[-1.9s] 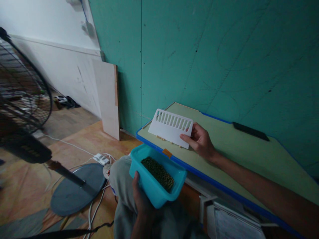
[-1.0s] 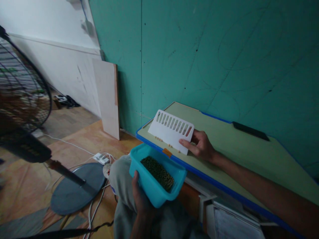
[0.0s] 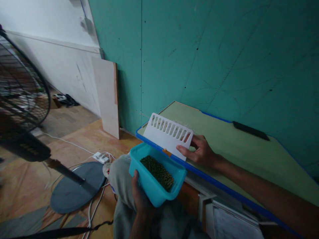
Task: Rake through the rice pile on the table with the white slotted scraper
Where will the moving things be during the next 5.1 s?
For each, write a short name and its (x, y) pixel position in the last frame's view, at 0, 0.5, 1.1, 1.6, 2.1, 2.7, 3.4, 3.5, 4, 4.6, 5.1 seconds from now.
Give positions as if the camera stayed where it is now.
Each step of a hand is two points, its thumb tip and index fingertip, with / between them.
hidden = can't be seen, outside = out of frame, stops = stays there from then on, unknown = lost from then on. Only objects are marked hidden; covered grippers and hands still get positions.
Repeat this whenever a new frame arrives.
white slotted scraper: (168, 136) (166, 139) (174, 127) (188, 120) (182, 123) (179, 123) (177, 122) (177, 122) (176, 122) (174, 123) (172, 124)
pile of white rice: hidden (177, 127) (177, 127) (177, 127) (170, 133) (169, 134) (167, 132) (167, 132) (166, 132) hidden hidden
right hand: (178, 148)/(178, 147) (178, 151)/(179, 151) (180, 135)/(181, 137) (190, 127)/(191, 126) (187, 128)/(188, 125) (185, 129)/(186, 128) (183, 130)/(183, 126) (183, 130)/(183, 126) (182, 130)/(182, 126) stops

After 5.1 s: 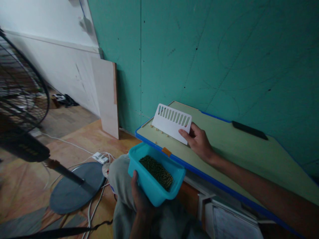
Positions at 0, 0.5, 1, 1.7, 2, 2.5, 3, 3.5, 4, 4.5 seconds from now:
white slotted scraper: (171, 123) (170, 124) (168, 125) (166, 125) (166, 126) (167, 127) (165, 126) (163, 126) (162, 128) (162, 131)
turquoise plastic tub of beans: (157, 174) (157, 174) (157, 174) (146, 165) (143, 160) (146, 165) (145, 165) stops
left hand: (139, 170)/(141, 165) (139, 170)/(142, 164) (138, 170)/(142, 164) (129, 164)/(134, 156) (126, 159)/(132, 152) (127, 161)/(134, 154) (126, 162)/(132, 155) stops
right hand: (180, 131)/(179, 126) (179, 133)/(178, 127) (177, 134)/(177, 129) (175, 135)/(175, 130) (174, 136)/(174, 131) (177, 136)/(176, 138) (176, 136)/(174, 134) (175, 136)/(174, 135) (174, 137)/(174, 139) (174, 143)/(172, 142)

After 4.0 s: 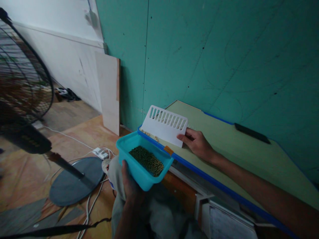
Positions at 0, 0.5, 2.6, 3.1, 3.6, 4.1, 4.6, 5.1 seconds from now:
white slotted scraper: (165, 126) (165, 129) (207, 114) (198, 120) (195, 121) (197, 118) (193, 121) (191, 123)
turquoise plastic tub of beans: (144, 161) (144, 162) hidden (152, 172) stops
right hand: (177, 136)/(176, 138) (176, 142)/(174, 141) (213, 121)/(217, 120) (206, 126)/(208, 125) (204, 127)/(207, 125) (206, 126)/(209, 125) (203, 129)/(206, 128) (201, 131)/(204, 130)

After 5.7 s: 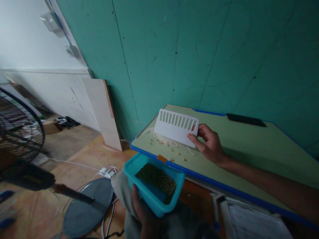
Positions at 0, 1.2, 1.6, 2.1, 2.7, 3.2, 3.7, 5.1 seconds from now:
white slotted scraper: (177, 128) (173, 133) (173, 134) (172, 135) (171, 137) (170, 138) (169, 140) (170, 143)
pile of white rice: (170, 141) (150, 133) (149, 133) hidden hidden hidden hidden hidden
right hand: (188, 135)/(191, 133) (184, 140)/(188, 137) (184, 141)/(187, 137) (183, 143)/(186, 139) (183, 144)/(186, 140) (183, 146)/(185, 141) (184, 147)/(186, 142) (185, 150)/(186, 144)

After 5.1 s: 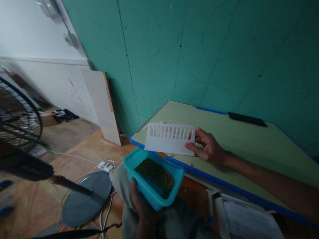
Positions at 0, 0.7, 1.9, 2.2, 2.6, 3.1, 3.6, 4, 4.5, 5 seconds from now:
white slotted scraper: (170, 139) (172, 140) (203, 127) (197, 129) (195, 132) (193, 136) (192, 137) (191, 139) (190, 141) (189, 143)
turquoise plastic tub of beans: (154, 179) (164, 184) (172, 184) stops
left hand: (135, 176)/(136, 171) (144, 182)/(149, 173) (152, 180)/(156, 171) stops
right hand: (186, 146)/(187, 141) (186, 149)/(183, 143) (214, 136)/(215, 133) (210, 138)/(213, 137) (208, 140)/(210, 139) (207, 143)/(209, 141) (206, 144)/(207, 142) (205, 146)/(206, 144) (205, 149)/(206, 147) (205, 152)/(206, 149)

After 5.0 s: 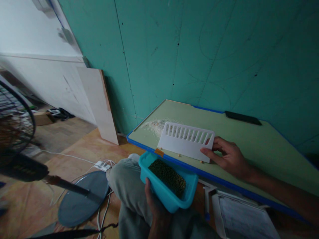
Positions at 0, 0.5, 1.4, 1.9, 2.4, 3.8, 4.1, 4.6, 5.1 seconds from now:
white slotted scraper: (186, 141) (184, 143) (196, 129) (182, 123) (191, 136) (196, 128) (183, 145) (192, 132) (200, 125)
turquoise plastic tub of beans: (167, 182) (176, 186) (177, 188) (184, 188) (174, 185) (164, 182) stops
left hand: (149, 178)/(154, 169) (156, 180)/(163, 171) (159, 180)/(164, 173) (165, 180)/(169, 173) (153, 182)/(161, 172) (147, 181)/(151, 171) stops
right hand: (201, 150)/(202, 147) (199, 154)/(199, 150) (210, 136)/(211, 132) (197, 129)/(199, 128) (207, 145)/(209, 143) (208, 136)/(211, 135) (199, 153)/(200, 150) (204, 139)/(206, 138) (209, 131)/(212, 130)

